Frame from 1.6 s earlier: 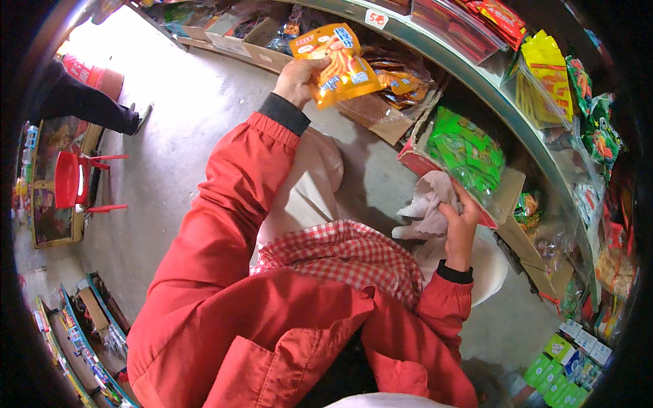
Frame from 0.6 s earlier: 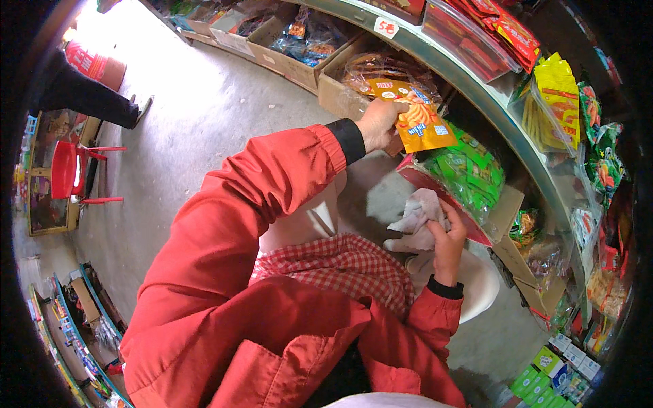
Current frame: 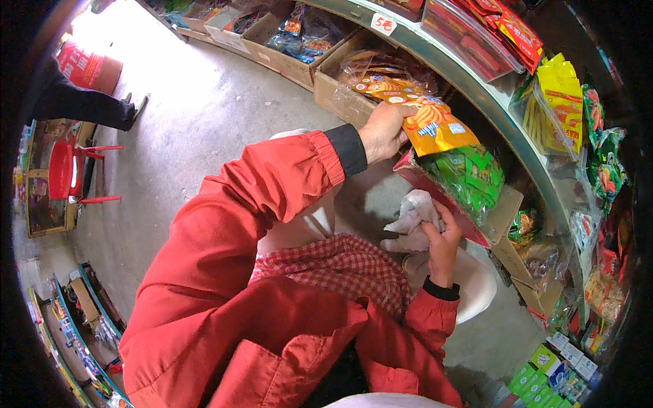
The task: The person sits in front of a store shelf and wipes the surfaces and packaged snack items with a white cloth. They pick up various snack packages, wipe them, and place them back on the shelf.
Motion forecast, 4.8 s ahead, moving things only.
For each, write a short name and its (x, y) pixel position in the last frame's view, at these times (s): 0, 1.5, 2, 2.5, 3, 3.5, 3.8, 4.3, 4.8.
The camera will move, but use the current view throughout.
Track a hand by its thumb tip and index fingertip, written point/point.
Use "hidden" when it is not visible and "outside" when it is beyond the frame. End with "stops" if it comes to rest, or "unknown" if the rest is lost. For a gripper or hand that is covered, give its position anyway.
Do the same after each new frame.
white cloth: (413, 220) (408, 220) (411, 224) (414, 226) (408, 225) (435, 205) (430, 169) (454, 199) (450, 212)
orange snack packet: hidden hidden hidden hidden (369, 57) (385, 132) (402, 177) (413, 176) (466, 154)
left hand: (413, 104)/(417, 101) (394, 91)/(399, 87) (378, 75)/(376, 65) (377, 69)/(374, 65) (374, 41)/(368, 43) (372, 79)/(390, 86) (409, 126)/(427, 132) (409, 119)/(432, 137) (420, 192)/(447, 150)
right hand: (425, 222)/(429, 201) (418, 222)/(422, 201) (423, 226)/(427, 204) (426, 229)/(431, 208) (422, 230)/(425, 205) (442, 222)/(461, 196) (419, 193)/(423, 165) (464, 196)/(475, 176) (478, 202)/(489, 195)

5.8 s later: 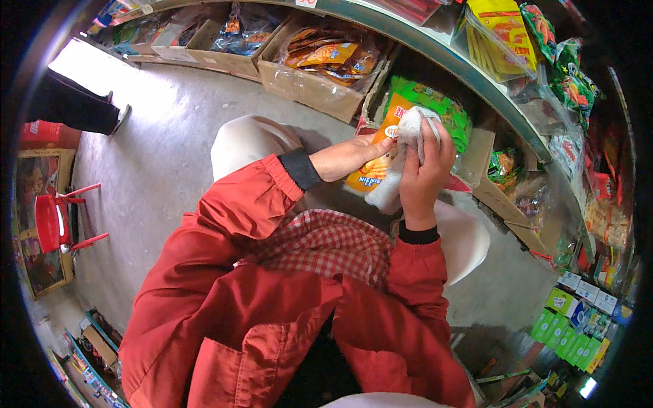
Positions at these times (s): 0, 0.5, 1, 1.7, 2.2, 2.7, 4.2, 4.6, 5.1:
white cloth: (408, 143) (376, 156) (372, 166) (370, 168) (367, 167) (368, 166) (369, 170) (379, 166) (399, 133)
orange snack packet: (382, 149) (338, 91) (342, 66) (334, 50) hidden hidden hidden hidden hidden
orange snack packet: hidden hidden hidden hidden hidden hidden (321, 35) (333, 42) (361, 96)
left hand: (388, 142)/(400, 143) (320, 76)/(341, 78) (317, 60)/(335, 58) (307, 42)/(313, 39) (332, 59)/(329, 44) (329, 54)/(335, 51) (310, 31)/(309, 29) (300, 28)/(304, 33) (365, 71)/(381, 78)
right hand: (413, 145)/(417, 117) (380, 171)/(374, 147) (386, 172)/(383, 147) (382, 172)/(380, 147) (379, 171)/(375, 147) (377, 172)/(375, 147) (378, 174)/(376, 150) (396, 164)/(408, 143) (400, 151)/(414, 121)

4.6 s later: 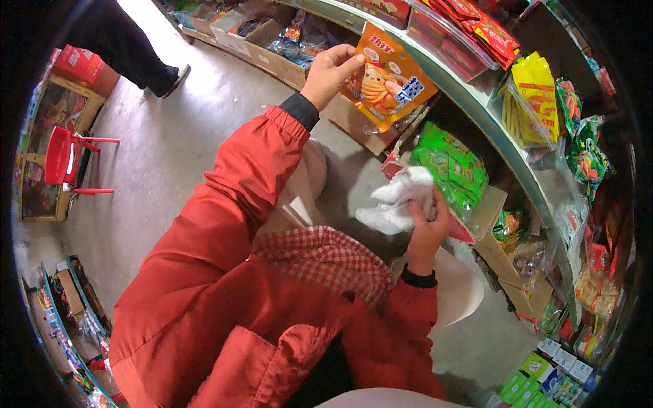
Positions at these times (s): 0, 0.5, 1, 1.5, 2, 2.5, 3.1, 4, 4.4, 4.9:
white cloth: (399, 201) (427, 175) (427, 143) (390, 186) (392, 194) (457, 197) (439, 160) (401, 196) (397, 197) (395, 196)
orange snack packet: (388, 79) (400, 133) (399, 148) (379, 114) (422, 124) (409, 121) (419, 172) (380, 83) (378, 78) (384, 101)
left hand: (362, 57)/(364, 62) (410, 112)/(421, 122) (409, 129)/(428, 137) (382, 94)/(398, 100) (407, 106)/(409, 112) (408, 111)/(412, 103) (420, 158)/(429, 162) (362, 79)/(373, 74) (352, 73)/(360, 65) (362, 95)/(371, 89)
right hand: (414, 203)/(429, 186) (424, 191)/(443, 168) (428, 160)/(436, 135) (388, 185)/(408, 161) (422, 179)/(430, 170) (475, 193)/(486, 187) (428, 179)/(438, 154) (409, 193)/(418, 172) (404, 196)/(413, 173) (401, 196)/(410, 174)

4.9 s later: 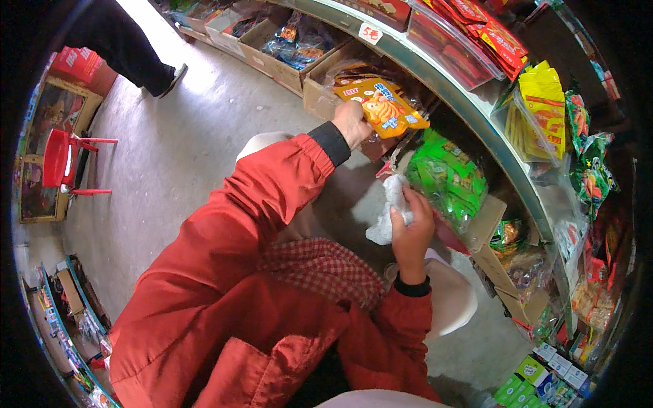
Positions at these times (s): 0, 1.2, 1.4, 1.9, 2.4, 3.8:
left hand: (359, 100)/(369, 94) (366, 86)/(367, 71) (368, 87)/(375, 76) (378, 75)/(375, 70) (361, 70)/(361, 64) (375, 100)/(383, 89)
right hand: (396, 209)/(406, 186) (387, 210)/(393, 188) (387, 210)/(393, 188) (383, 211)/(389, 188) (383, 212)/(388, 189) (386, 208)/(395, 187)

